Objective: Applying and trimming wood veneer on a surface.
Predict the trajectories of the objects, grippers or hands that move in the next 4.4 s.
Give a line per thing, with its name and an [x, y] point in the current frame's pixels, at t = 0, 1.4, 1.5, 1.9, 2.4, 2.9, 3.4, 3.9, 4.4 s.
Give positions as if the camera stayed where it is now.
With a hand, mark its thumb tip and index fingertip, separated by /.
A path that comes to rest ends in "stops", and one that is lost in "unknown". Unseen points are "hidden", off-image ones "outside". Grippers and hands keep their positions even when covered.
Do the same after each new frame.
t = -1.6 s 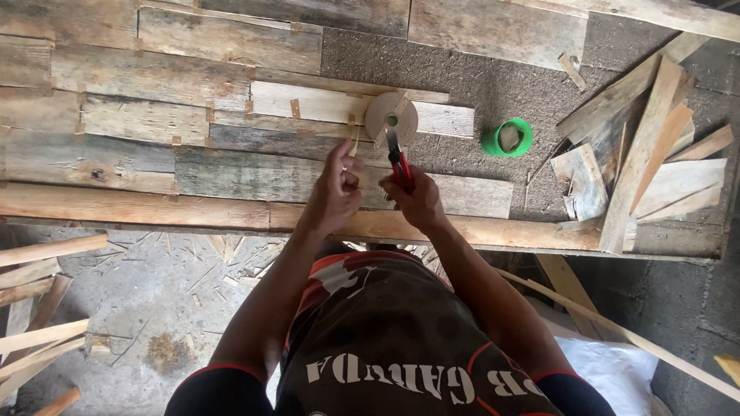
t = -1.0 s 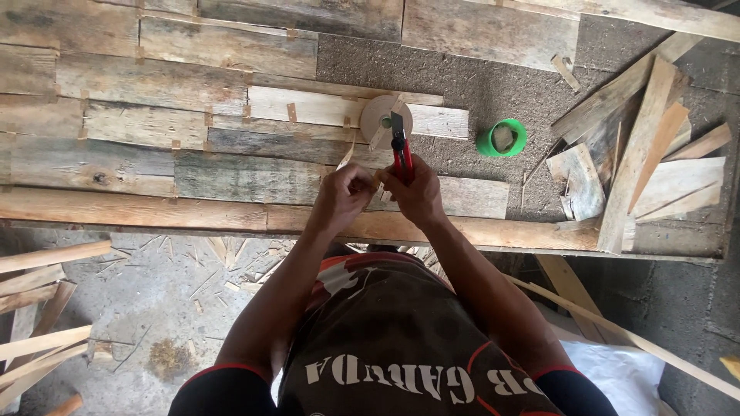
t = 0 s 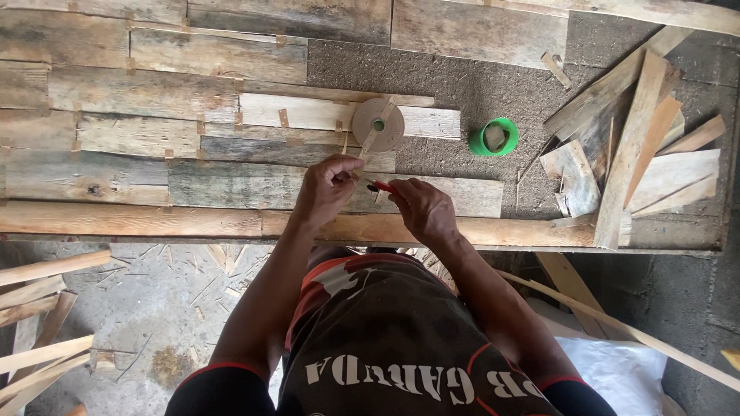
red utility knife: [383, 187] [391, 169] [390, 170] [388, 174] [385, 175] [375, 178] [314, 183] [299, 175] [319, 203]
strip of brown paper tape: [356, 174] [363, 195] [337, 171] [339, 163] [340, 162] [365, 184] [407, 209] [445, 184] [492, 175]
left hand: [354, 180]/[361, 165] [368, 202]/[368, 188] [360, 196]/[359, 187] [341, 187]/[337, 163] [356, 194]/[354, 186] [376, 178]/[374, 179] [315, 164]/[309, 165] [355, 169]/[345, 168] [494, 171]/[491, 173]
right hand: [389, 196]/[391, 185] [382, 190]/[391, 186] [382, 193]/[391, 189] [382, 196]/[389, 190] [380, 199]/[386, 190] [378, 193]/[382, 194] [412, 201]/[409, 199] [453, 188]/[455, 188] [502, 178]/[501, 179]

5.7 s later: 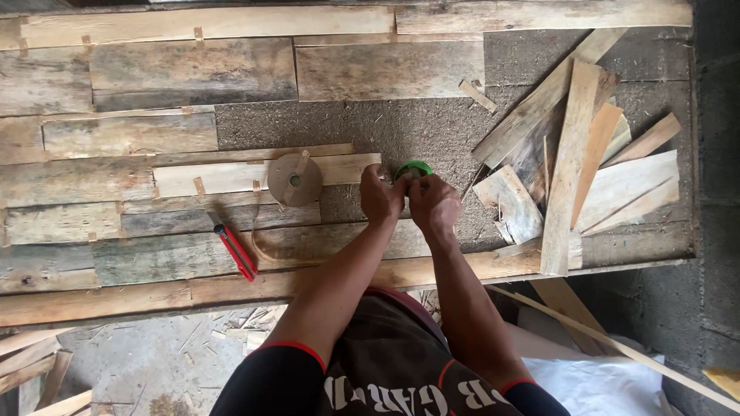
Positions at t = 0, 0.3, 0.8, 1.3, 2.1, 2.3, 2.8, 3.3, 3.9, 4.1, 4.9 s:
strip of brown paper tape: [410, 177] [414, 178] [415, 178] [403, 170] [342, 132] [316, 118] [296, 57] [283, 50] [272, 48] [273, 48] [267, 43]
left hand: [409, 174]/[379, 167] [405, 172]/[381, 166] [408, 174]/[401, 176] [404, 167]/[396, 168] [336, 128]/[338, 129] [308, 112]/[309, 112] [259, 75]/[252, 63] [278, 77]/[255, 49] [271, 71]/[255, 37] stops
right hand: [417, 181]/[420, 190] [426, 183]/[428, 187] [423, 181]/[425, 183] [417, 203]/[410, 168] [348, 128]/[351, 130] [323, 112]/[325, 114] [295, 53]/[304, 59] [283, 48]/[291, 51] [283, 51]/[289, 54] [286, 54]/[292, 56] [274, 42]/[283, 46]

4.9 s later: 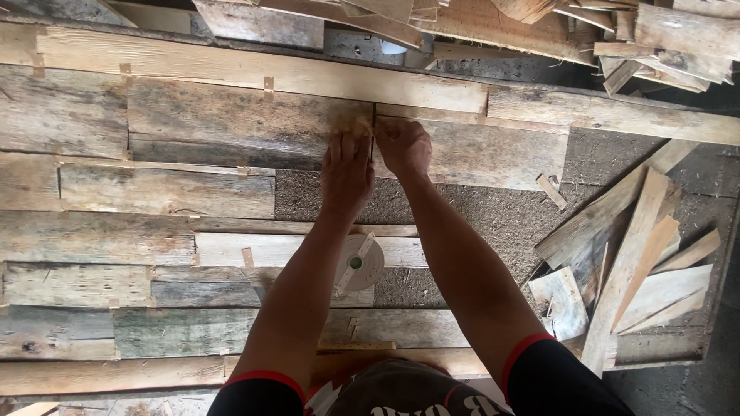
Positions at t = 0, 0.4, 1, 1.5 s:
right hand: [377, 128]/[382, 129] [379, 129]/[398, 132] stops

